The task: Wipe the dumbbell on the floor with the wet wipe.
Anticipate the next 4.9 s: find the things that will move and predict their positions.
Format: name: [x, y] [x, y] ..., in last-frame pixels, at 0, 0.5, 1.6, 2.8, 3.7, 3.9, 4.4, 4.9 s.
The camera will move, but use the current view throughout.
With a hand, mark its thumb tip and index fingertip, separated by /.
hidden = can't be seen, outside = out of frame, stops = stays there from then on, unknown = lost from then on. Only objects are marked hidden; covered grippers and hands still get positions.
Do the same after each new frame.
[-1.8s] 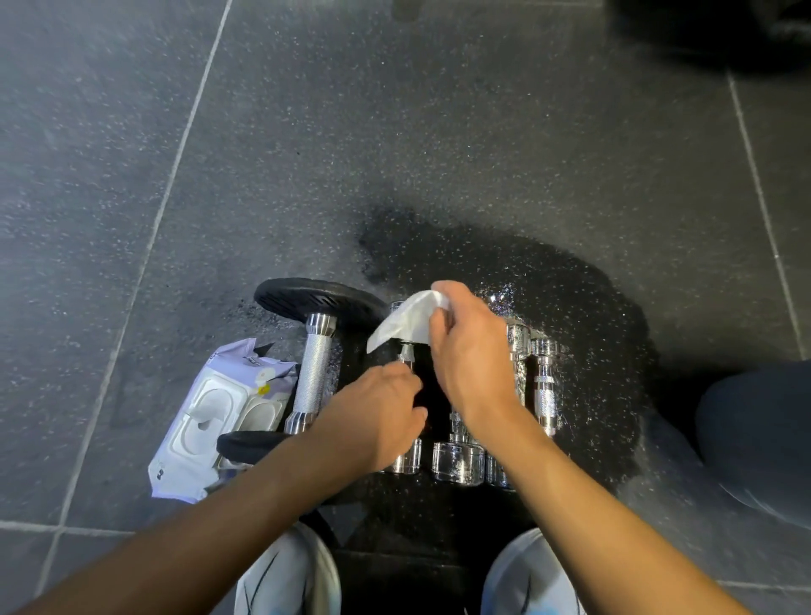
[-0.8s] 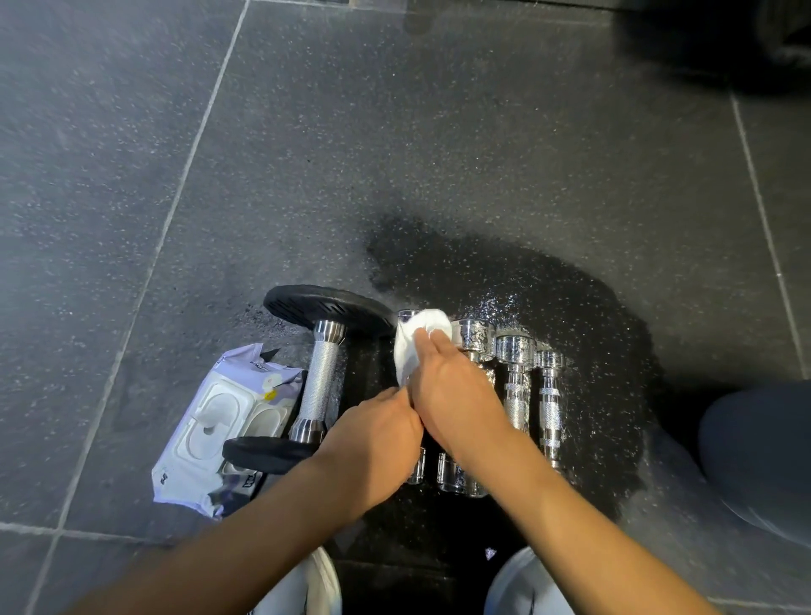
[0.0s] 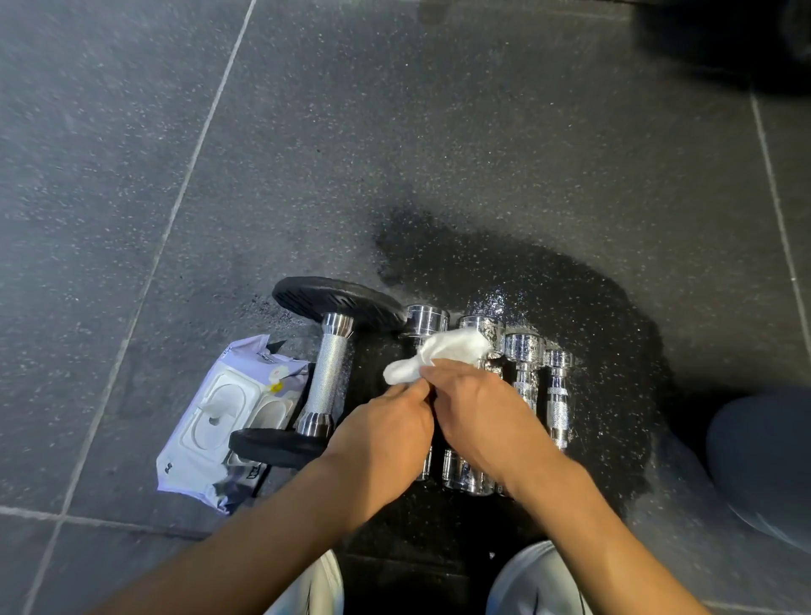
white wet wipe: [441, 353] [488, 377] [484, 340] [472, 458] [487, 452] [482, 461] [479, 450] [475, 415]
left hand: [420, 419]/[428, 404] [440, 395]/[441, 383] [445, 414]/[467, 400] [459, 454]/[462, 455] [458, 481]/[474, 473] [447, 491]/[475, 464] [446, 530]/[465, 496] [454, 431]/[465, 416]
right hand: [440, 387]/[419, 373] [516, 388]/[512, 390] [497, 368]/[483, 350] [478, 459]/[475, 458] [487, 467]/[490, 460] [482, 489]/[479, 469] [482, 480]/[479, 462] [475, 411]/[483, 420]

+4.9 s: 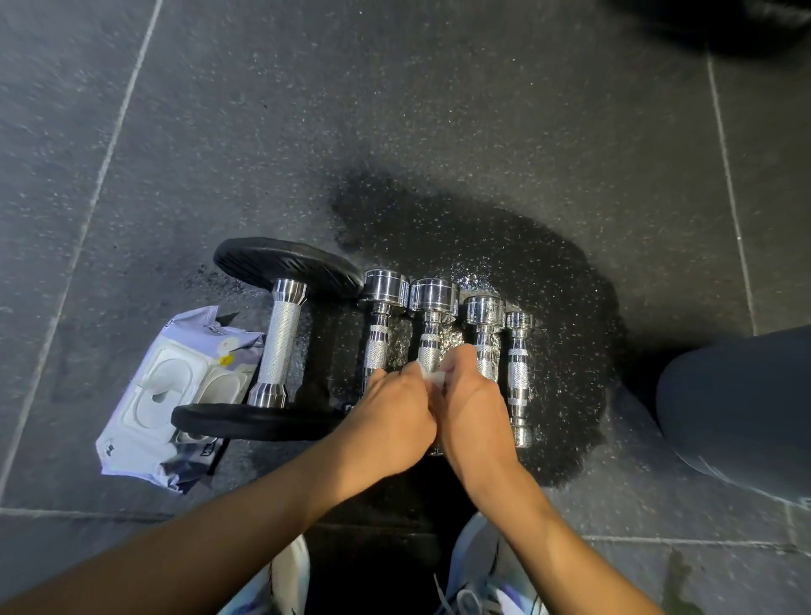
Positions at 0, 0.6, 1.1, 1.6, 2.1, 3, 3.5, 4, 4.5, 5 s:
white wet wipe: [435, 378] [438, 327] [430, 342] [433, 328] [431, 329] [418, 363] [421, 356] [416, 396] [416, 392] [416, 386]
left hand: [414, 395]/[426, 380] [412, 374]/[426, 315] [417, 378]/[428, 353] [418, 368]/[425, 331] [408, 319]/[430, 295] [393, 282]/[453, 296] [412, 295]/[448, 292] [431, 282]/[451, 288] [425, 286]/[440, 293] [428, 289]/[445, 291]
right hand: [435, 375]/[442, 382] [435, 340]/[422, 350] [443, 351]/[437, 363] [452, 331]/[440, 341] [425, 331]/[439, 339] [421, 370]/[416, 357] [458, 373]/[419, 336] [462, 398]/[409, 374] [455, 372]/[396, 344] [443, 395]/[408, 382]

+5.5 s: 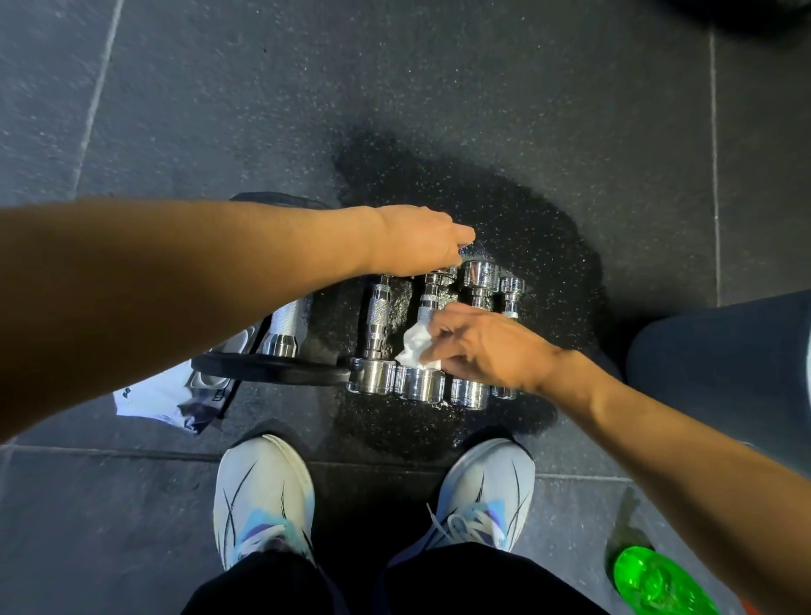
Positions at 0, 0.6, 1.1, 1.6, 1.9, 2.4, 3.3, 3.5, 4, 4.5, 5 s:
white wet wipe: [418, 345] [445, 338] [430, 351] [437, 317] [441, 305] [437, 307] [452, 251] [435, 239] [447, 245] [427, 271] [407, 298]
left hand: [428, 247]/[447, 252] [422, 245]/[445, 253] [425, 248]/[449, 252] [421, 243]/[453, 250] [413, 245]/[447, 252] [424, 250]/[452, 252] [414, 241]/[449, 216] [420, 248]/[447, 214] [411, 230]/[446, 231] [420, 227]/[435, 224] [424, 256]/[449, 264]
right hand: [442, 361]/[421, 357] [456, 343]/[445, 345] [429, 341]/[420, 339] [445, 329]/[432, 327] [439, 314]/[443, 313] [432, 329]/[416, 303] [461, 320]/[455, 267] [442, 292]/[426, 253] [461, 316]/[471, 313] [420, 252]/[429, 252] [408, 333]/[409, 309]

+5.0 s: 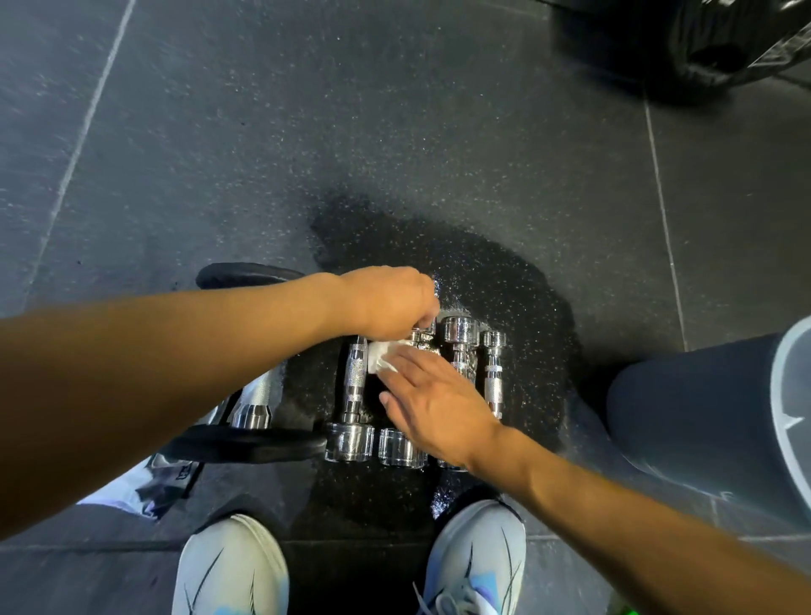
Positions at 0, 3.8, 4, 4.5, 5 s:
white wet wipe: [384, 356] [389, 427] [426, 419] [390, 428] [381, 428]
right hand: [386, 394]/[387, 367] [402, 474]/[396, 442] [421, 481]/[432, 435] [398, 469]/[399, 433] [382, 478]/[383, 432]

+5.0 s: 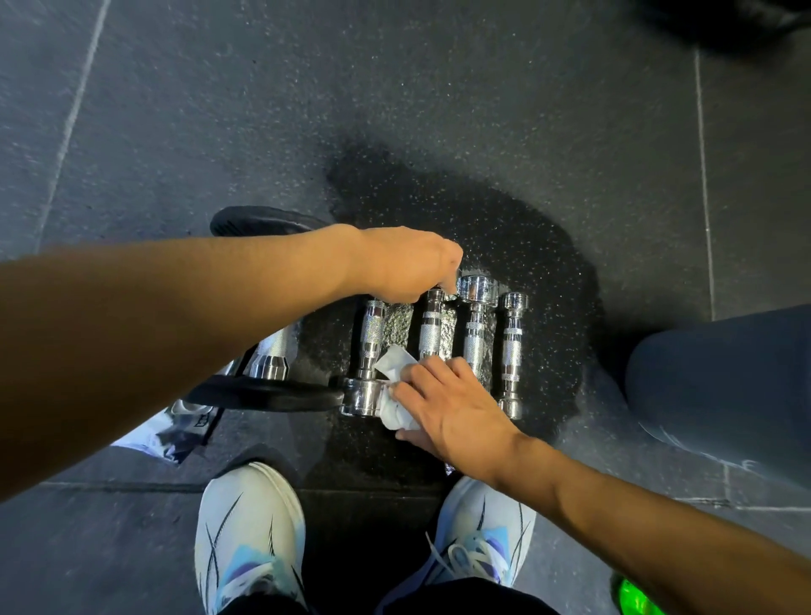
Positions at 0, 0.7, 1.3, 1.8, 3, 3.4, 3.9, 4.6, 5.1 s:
white wet wipe: [397, 385] [462, 268] [464, 242] [437, 265] [460, 259] [424, 246] [418, 244] [421, 266] [444, 274]
left hand: [415, 274]/[456, 282] [423, 361]/[432, 358] [425, 354]/[428, 365] [424, 356]/[425, 363] [417, 353]/[426, 359] [413, 351]/[424, 358] [428, 356]/[431, 360] [431, 357]/[433, 358] [415, 354]/[423, 359]
right hand: [397, 434]/[399, 390] [494, 275]/[480, 263] [467, 224]/[463, 224] [439, 261]/[436, 254] [460, 270]/[456, 263] [445, 256]/[426, 249] [440, 243]/[422, 248] [465, 294]/[435, 273] [471, 310]/[448, 295]

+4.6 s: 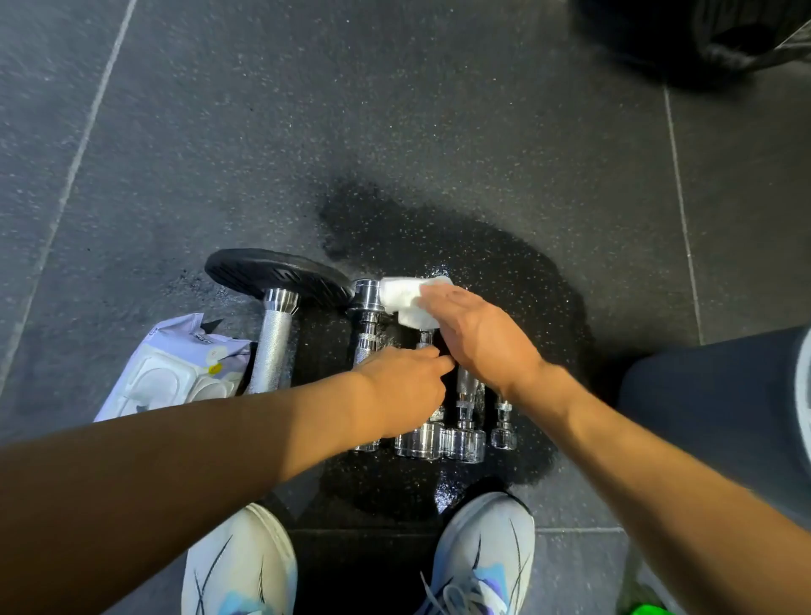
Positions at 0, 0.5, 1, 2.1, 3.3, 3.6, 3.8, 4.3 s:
white wet wipe: [411, 299] [433, 306] [403, 281] hidden [425, 341] [426, 354] [427, 362] [424, 348]
left hand: [422, 389]/[424, 390] [406, 387]/[415, 391] [409, 383]/[424, 382] [424, 362]/[428, 355] [417, 359]/[423, 346] [419, 374]/[423, 380] [420, 374]/[425, 354] [412, 379]/[422, 348]
right hand: [454, 325]/[424, 305] [461, 341]/[437, 327] [441, 306]/[408, 283] [430, 384]/[423, 389] [425, 360]/[415, 350] [427, 376]/[417, 355] [426, 371]/[421, 357] [418, 369]/[424, 356]

